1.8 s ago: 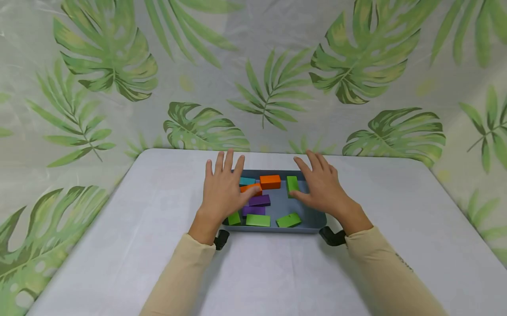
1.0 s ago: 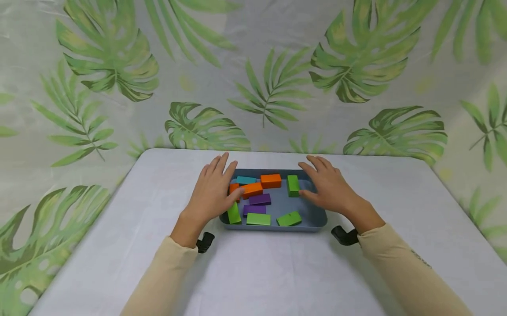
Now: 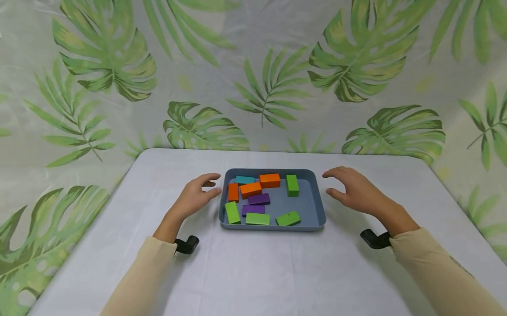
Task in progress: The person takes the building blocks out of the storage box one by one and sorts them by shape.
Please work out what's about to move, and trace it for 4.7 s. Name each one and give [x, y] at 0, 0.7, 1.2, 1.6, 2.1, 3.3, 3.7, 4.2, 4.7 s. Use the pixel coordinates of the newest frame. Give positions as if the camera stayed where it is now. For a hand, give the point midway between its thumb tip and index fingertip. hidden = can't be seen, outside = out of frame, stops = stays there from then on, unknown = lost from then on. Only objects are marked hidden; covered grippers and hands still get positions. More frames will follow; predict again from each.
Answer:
thick green rectangular block: [292, 184] [292, 184] [292, 184] [292, 184] [292, 184] [289, 185] [290, 183] [307, 170] [327, 163]
right hand: [327, 184] [323, 189] [316, 184] [305, 182] [292, 180] [293, 182] [294, 181] [311, 168] [330, 162]

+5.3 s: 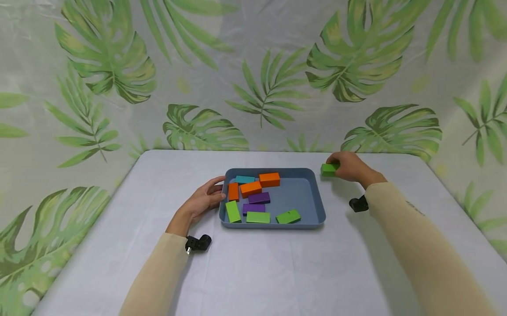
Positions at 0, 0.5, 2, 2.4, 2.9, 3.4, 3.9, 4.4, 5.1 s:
thick green rectangular block: [330, 170] [331, 175] [332, 177] [331, 178] [335, 179] stops
right hand: [333, 168] [336, 172] [334, 174] [334, 174] [326, 164] [300, 164] [280, 170] [275, 175] [272, 179]

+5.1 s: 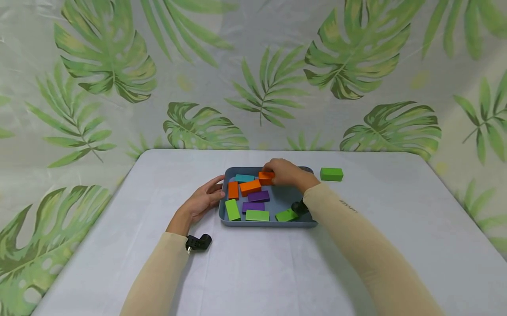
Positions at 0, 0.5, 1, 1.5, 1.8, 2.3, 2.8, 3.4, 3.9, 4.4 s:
thick orange rectangular block: [268, 178] [267, 179] [266, 179] [269, 179] [272, 174] [279, 167] [299, 166] [328, 159] [352, 159] [368, 165]
right hand: [271, 177] [270, 178] [269, 179] [272, 176] [276, 172] [282, 165] [303, 165] [330, 158] [354, 159] [374, 165]

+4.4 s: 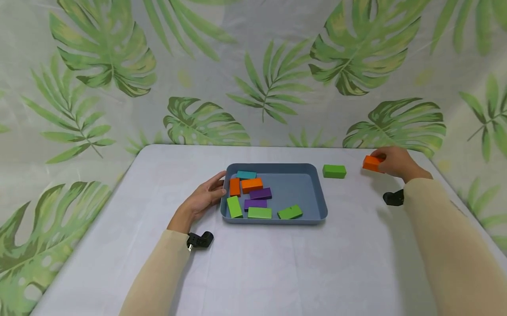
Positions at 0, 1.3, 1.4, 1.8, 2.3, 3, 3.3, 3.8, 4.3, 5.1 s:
thick orange rectangular block: [372, 163] [358, 172] stops
right hand: [378, 163] [360, 170] [360, 170] [360, 171] [360, 171] [356, 171] [354, 171] [352, 170] [332, 157] [264, 173]

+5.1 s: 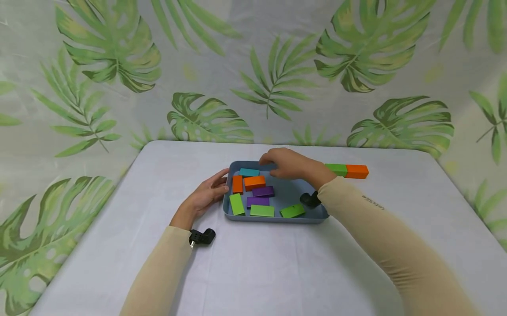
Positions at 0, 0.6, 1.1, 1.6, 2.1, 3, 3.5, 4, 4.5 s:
thick orange rectangular block: [255, 183] [255, 183] [254, 181] [254, 181] [257, 173] [295, 167] [311, 168] [331, 168] [360, 170]
right hand: [268, 170] [258, 176] [259, 179] [259, 179] [261, 173] [296, 166] [312, 166] [331, 167] [358, 168]

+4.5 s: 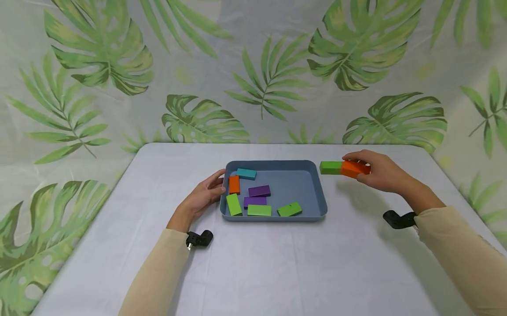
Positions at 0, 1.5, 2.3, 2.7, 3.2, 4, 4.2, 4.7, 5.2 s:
thick orange rectangular block: [355, 169] [377, 167] [373, 168] stops
right hand: [353, 167] [378, 164] [375, 167] [375, 167] [373, 167] [372, 166] [372, 163] [360, 150] [327, 166]

